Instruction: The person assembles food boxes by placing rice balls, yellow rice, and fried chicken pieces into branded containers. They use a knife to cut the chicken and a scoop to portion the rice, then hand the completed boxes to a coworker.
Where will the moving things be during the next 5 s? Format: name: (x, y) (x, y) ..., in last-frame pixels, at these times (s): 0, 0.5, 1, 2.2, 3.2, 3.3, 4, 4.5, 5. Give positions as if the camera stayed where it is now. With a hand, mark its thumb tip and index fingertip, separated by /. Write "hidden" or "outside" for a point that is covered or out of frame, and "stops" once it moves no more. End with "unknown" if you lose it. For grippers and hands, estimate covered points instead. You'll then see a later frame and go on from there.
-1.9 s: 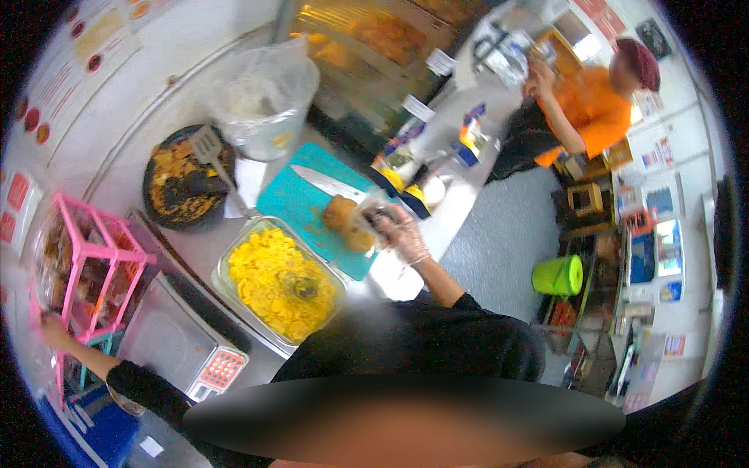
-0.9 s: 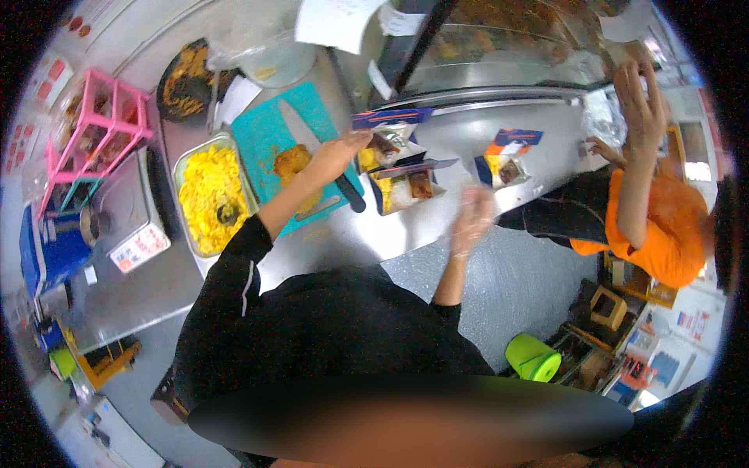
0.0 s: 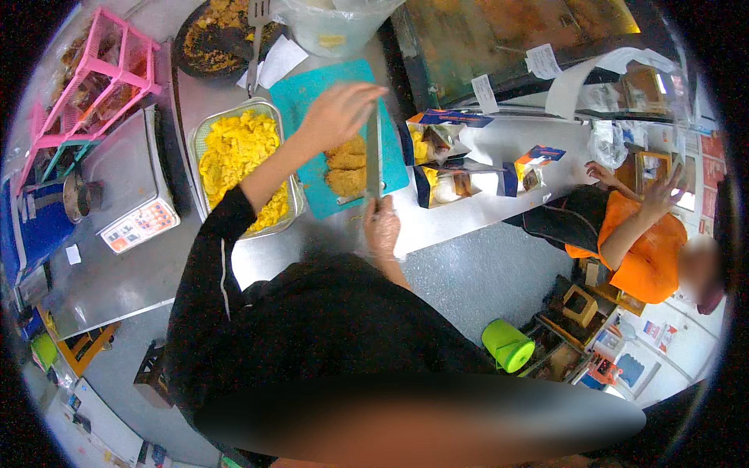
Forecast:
black-handled kitchen knife: (373, 170) (350, 170) (355, 167) (368, 169) (337, 177) (338, 178) (333, 176) (358, 171) (395, 172)
left hand: (366, 115)/(377, 97) (386, 127)/(404, 104) (400, 118)/(419, 90) (408, 117)/(416, 97) (377, 118)/(375, 105) (377, 119)/(375, 106) (374, 115)/(369, 103) (346, 76)/(341, 64) (232, 166)/(225, 153)
right hand: (370, 198)/(378, 199) (347, 199)/(354, 206) (353, 199)/(360, 205) (360, 207)/(368, 208) (334, 210)/(339, 214) (333, 206)/(341, 208) (331, 208)/(338, 213) (356, 200)/(367, 205) (328, 168)/(380, 159)

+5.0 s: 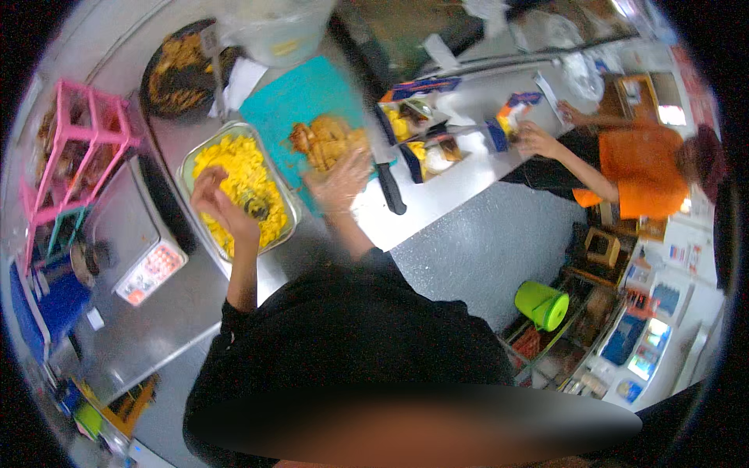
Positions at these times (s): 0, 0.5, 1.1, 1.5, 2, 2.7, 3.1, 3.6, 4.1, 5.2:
blue and orange food box: (507, 126) (507, 126) (507, 126) (512, 129) (515, 134) (569, 114) stops
blue and orange food box: (433, 156) (433, 156) (433, 156) (433, 156) (433, 156) (433, 156) (433, 156) (433, 156) (432, 153) (444, 170)
fried chicken cutlet: (337, 167) (327, 197) (459, 145) (508, 130) (506, 123) hidden hidden hidden hidden hidden
fried chicken cutlet: (334, 147) (334, 147) (334, 147) (334, 147) (334, 147) (328, 148) (330, 158) (405, 172) (440, 151) (456, 153)
left hand: (219, 187)/(210, 177) (251, 204)/(240, 196) (488, 114)/(488, 94) (504, 100)/(498, 93) (507, 110)/(498, 103) (307, 276)/(299, 265) (249, 274)/(244, 262) (369, 187)/(367, 170) (437, 125)/(435, 113) (434, 142)/(429, 135)
right hand: (316, 169)/(363, 148) (308, 199)/(315, 180) (517, 111)/(516, 117) (503, 119)/(501, 121) (516, 117)/(518, 122) (306, 139)/(359, 116) (316, 158)/(349, 139) (393, 174)/(400, 164) (434, 154)/(440, 146) (450, 144)/(457, 141)

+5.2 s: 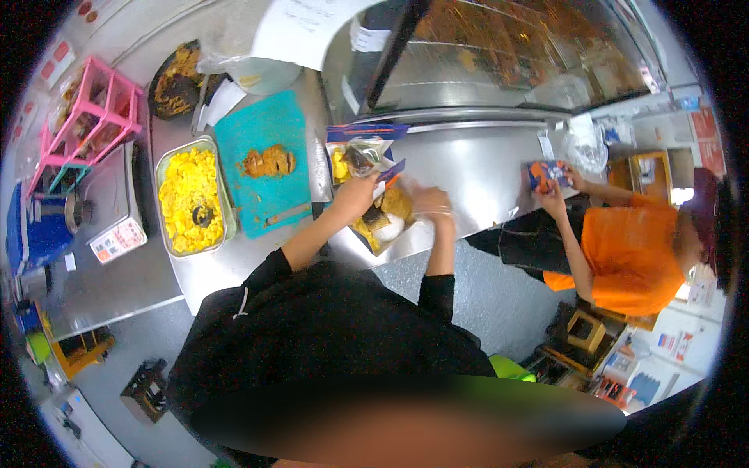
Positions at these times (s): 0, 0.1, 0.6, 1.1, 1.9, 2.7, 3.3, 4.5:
blue and orange food box: (360, 158) (360, 158) (360, 158) (360, 158) (360, 158) (361, 152) (393, 152) (406, 152)
fried chicken cutlet: (268, 163) (268, 163) (267, 160) (264, 164) (341, 365) (481, 313) (470, 175) (423, 145)
left hand: (375, 186)/(374, 178) (379, 182)/(378, 174) (228, 211)/(229, 202) (205, 222)/(207, 214) (239, 207)/(241, 198) (332, 161)/(325, 158) (364, 166)/(363, 165) (379, 161)/(378, 160)
right hand: (400, 191)/(413, 190) (433, 174)/(439, 178) (253, 154)/(276, 138) (251, 166)/(261, 155) (403, 368)/(324, 337) (493, 288)/(442, 254) (484, 167)/(463, 154) (417, 134)/(417, 131)

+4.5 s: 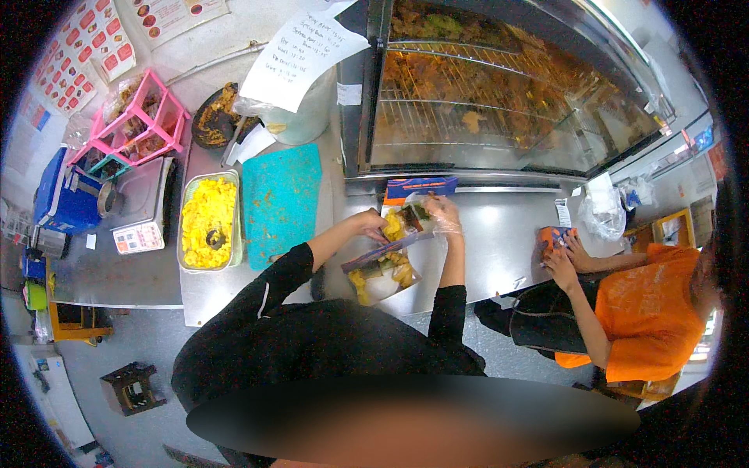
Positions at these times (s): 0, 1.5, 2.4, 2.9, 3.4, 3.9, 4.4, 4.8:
blue and orange food box: (383, 276) (383, 276) (410, 266) (422, 271) (555, 276) stops
fried chicken cutlet: (400, 270) (400, 270) (430, 266) (441, 272) (455, 280) hidden hidden hidden
left hand: (387, 226)/(388, 225) (392, 232)/(395, 235) (380, 293)/(378, 277) (405, 313)/(396, 278) (338, 259)/(323, 234) (324, 255)/(308, 226) (327, 282)/(333, 258) (346, 303)/(344, 274)
right hand: (425, 202)/(428, 199) (437, 214)/(444, 221) (442, 269)/(445, 271) (423, 267)/(432, 256) (350, 245)/(343, 239) (332, 245)/(323, 239) (352, 246)/(345, 235) (396, 240)/(387, 234)

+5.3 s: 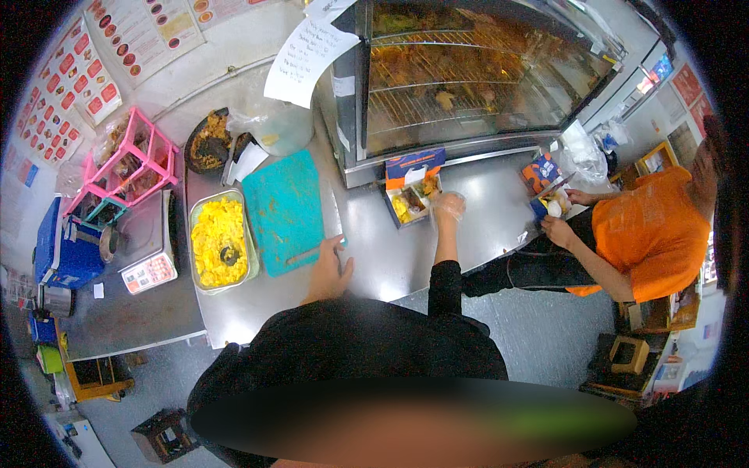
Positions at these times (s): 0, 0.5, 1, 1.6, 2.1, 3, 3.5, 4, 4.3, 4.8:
left hand: (350, 263)/(339, 236) (349, 259)/(341, 235) (341, 255)/(330, 231) (344, 257)/(334, 232) (337, 271)/(333, 246) (331, 270)/(327, 245) (321, 268)/(317, 243) (350, 234)/(331, 204) (327, 217)/(308, 189) (296, 224)/(275, 201)
right hand: (438, 192)/(445, 198) (460, 124)/(460, 117) (479, 87)/(483, 84) (499, 123)/(493, 122) (435, 191)/(438, 193) (474, 152)/(472, 138) (495, 64)/(498, 44) (361, 195)/(375, 183) (317, 226)/(329, 214) (286, 252)/(298, 229)

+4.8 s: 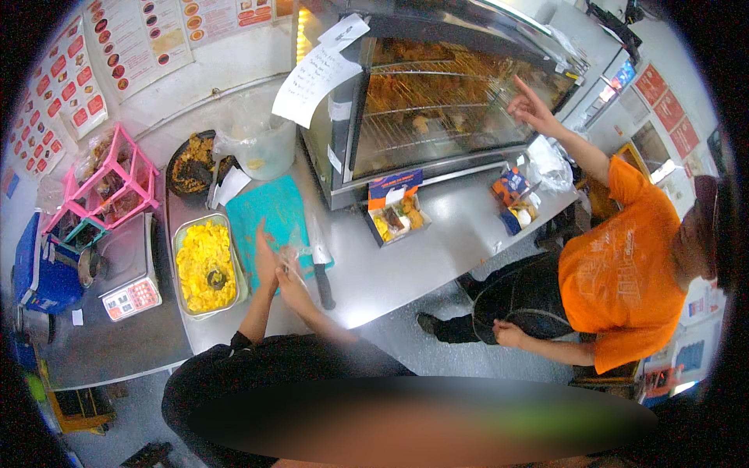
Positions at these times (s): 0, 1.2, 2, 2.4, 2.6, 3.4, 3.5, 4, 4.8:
fried chicken cutlet: (413, 213) (413, 213) (413, 213) (413, 213) (414, 212) (419, 206) (418, 201) (388, 193) (415, 210)
left hand: (284, 246)/(263, 223) (295, 247)/(288, 236) (372, 327)/(371, 322) (373, 318)/(372, 314) (374, 316)/(374, 312) (341, 290)/(341, 288) (338, 289)/(338, 288) (335, 300)/(334, 296) (310, 300)/(310, 298)
right hand: (275, 274)/(285, 252) (325, 312)/(322, 308) (384, 297)/(347, 289) (381, 265)/(354, 251) (396, 220)/(405, 209) (420, 202)/(422, 199) (423, 209)/(426, 202) (372, 326)/(382, 291) (424, 218)/(432, 212)

